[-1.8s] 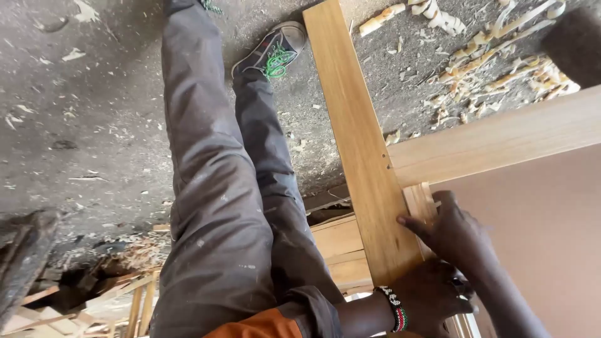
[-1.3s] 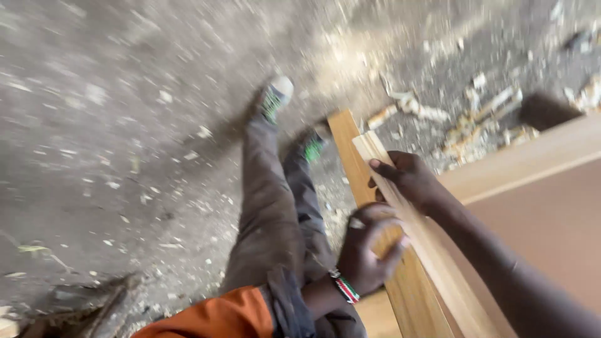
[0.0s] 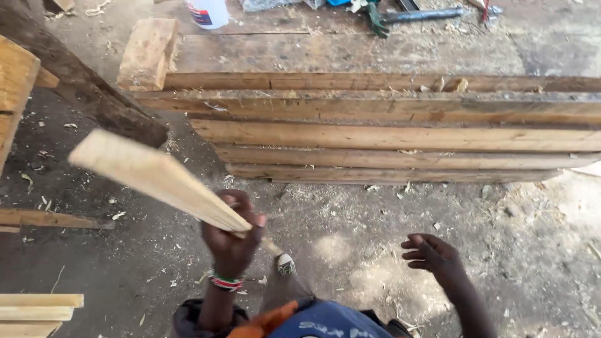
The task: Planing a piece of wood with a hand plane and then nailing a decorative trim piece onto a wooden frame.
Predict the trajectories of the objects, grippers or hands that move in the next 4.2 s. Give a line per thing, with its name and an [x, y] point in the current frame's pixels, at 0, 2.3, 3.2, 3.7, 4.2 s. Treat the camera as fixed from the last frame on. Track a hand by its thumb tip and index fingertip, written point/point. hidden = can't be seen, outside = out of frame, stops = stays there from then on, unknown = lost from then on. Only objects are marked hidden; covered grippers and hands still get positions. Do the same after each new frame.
light wooden moulding strip: [202, 202] [190, 120] [196, 130] [194, 132] [200, 136]
metal hand plane: hidden hidden [185, 41] [191, 44] [210, 51]
left hand: [264, 214]/[238, 203] [197, 117]/[188, 119] [201, 121]/[190, 121] [202, 121]/[192, 123] [208, 125]/[196, 129]

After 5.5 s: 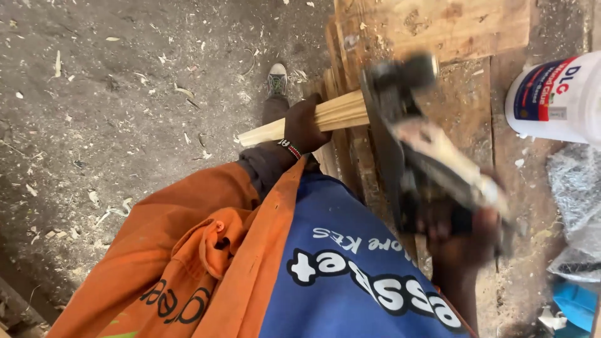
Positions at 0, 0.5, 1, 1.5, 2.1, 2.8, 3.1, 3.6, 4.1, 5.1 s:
light wooden moulding strip: [312, 119] [315, 119] [321, 119] [325, 120] [318, 122] stops
metal hand plane: [427, 160] [431, 195] [451, 125] [449, 138] [437, 99] [438, 191] [442, 65] [434, 146] [449, 191] [446, 166]
left hand: [332, 125]/[322, 113] [331, 125]/[322, 113] [337, 123]/[331, 110] [335, 122]/[328, 109] [337, 124]/[329, 97] [340, 128]/[328, 115] [336, 125]/[327, 108] [338, 122]/[329, 112] stops
right hand: [489, 217]/[482, 177] [485, 245]/[471, 200] [565, 201]/[475, 214] [520, 179]/[473, 209] [506, 141]/[465, 177] [502, 243]/[489, 200] [496, 95]/[459, 120] [510, 190]/[495, 154] [513, 232]/[498, 190] [511, 216]/[490, 172]

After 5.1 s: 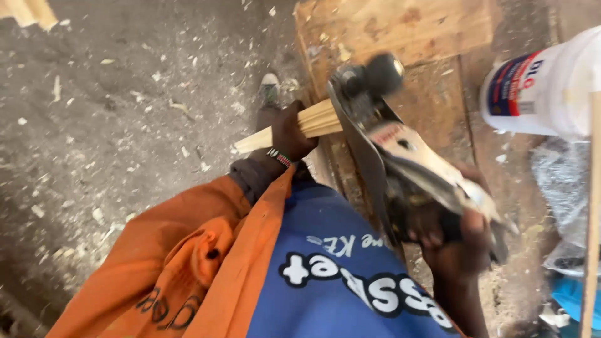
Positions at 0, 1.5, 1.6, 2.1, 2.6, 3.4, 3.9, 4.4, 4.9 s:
metal hand plane: [411, 167] [413, 197] [406, 139] [406, 146] [411, 200] [417, 108] [411, 184] [410, 207] [414, 179]
right hand: [474, 214]/[455, 170] [478, 238]/[461, 194] [475, 179]/[460, 143] [472, 192]/[461, 162] [471, 255]/[458, 209] [498, 154]/[473, 118] [480, 217]/[456, 190] [474, 246]/[463, 203] [484, 225]/[446, 197]

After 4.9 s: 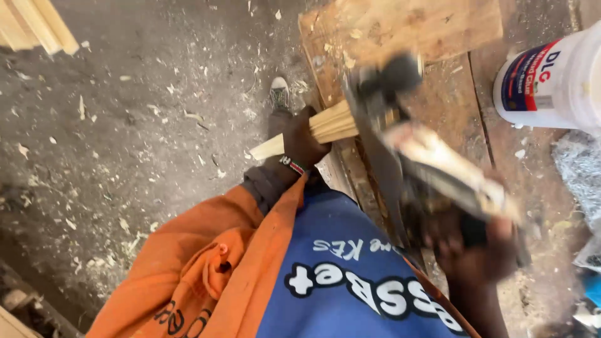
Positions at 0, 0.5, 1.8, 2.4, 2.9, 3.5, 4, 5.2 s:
light wooden moulding strip: [310, 131] [310, 124] [332, 279] outside outside outside outside outside
metal hand plane: [427, 169] [407, 104] outside outside outside hidden hidden hidden
left hand: [328, 128]/[318, 118] [326, 123]/[313, 110] [336, 295]/[328, 275] outside unknown
right hand: [500, 215]/[459, 188] [516, 136]/[489, 99] outside outside outside outside outside outside

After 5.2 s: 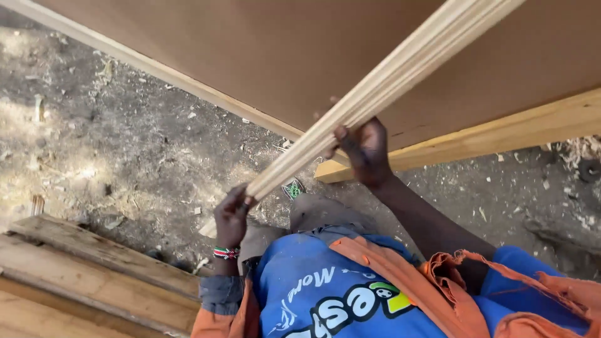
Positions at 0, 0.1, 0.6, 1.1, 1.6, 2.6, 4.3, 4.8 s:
light wooden moulding strip: [333, 127] [353, 131] [440, 166] [470, 140] [488, 108] [477, 120] [503, 75] [393, 154]
left hand: [249, 195]/[246, 181] [272, 205]/[270, 193] [380, 210]/[365, 192] [409, 177]/[397, 161] [430, 151]/[420, 132] [438, 138]/[431, 132] [329, 168]/[328, 168] [336, 162]/[329, 163]
right hand: [330, 134]/[331, 109] [364, 137]/[358, 130] [473, 164]/[465, 165] [526, 141]/[509, 145] [581, 146]/[562, 140] outside [546, 67]/[548, 60] unknown

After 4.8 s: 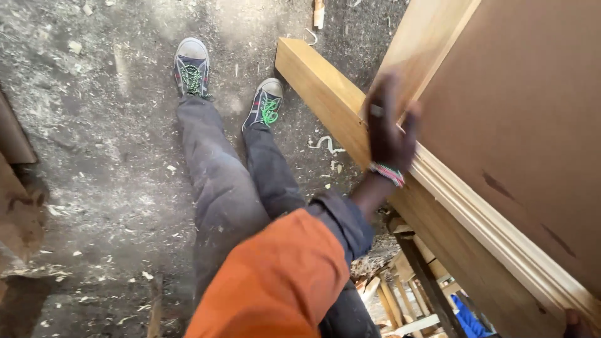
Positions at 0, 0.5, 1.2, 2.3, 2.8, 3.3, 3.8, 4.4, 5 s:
light wooden moulding strip: [526, 258] [515, 272] [475, 231] [484, 244] [354, 248] outside outside hidden hidden
left hand: [415, 100]/[400, 78] [480, 185]/[474, 194] [481, 192]/[487, 157] [478, 192]/[479, 191] [266, 177]/[274, 177] outside unknown

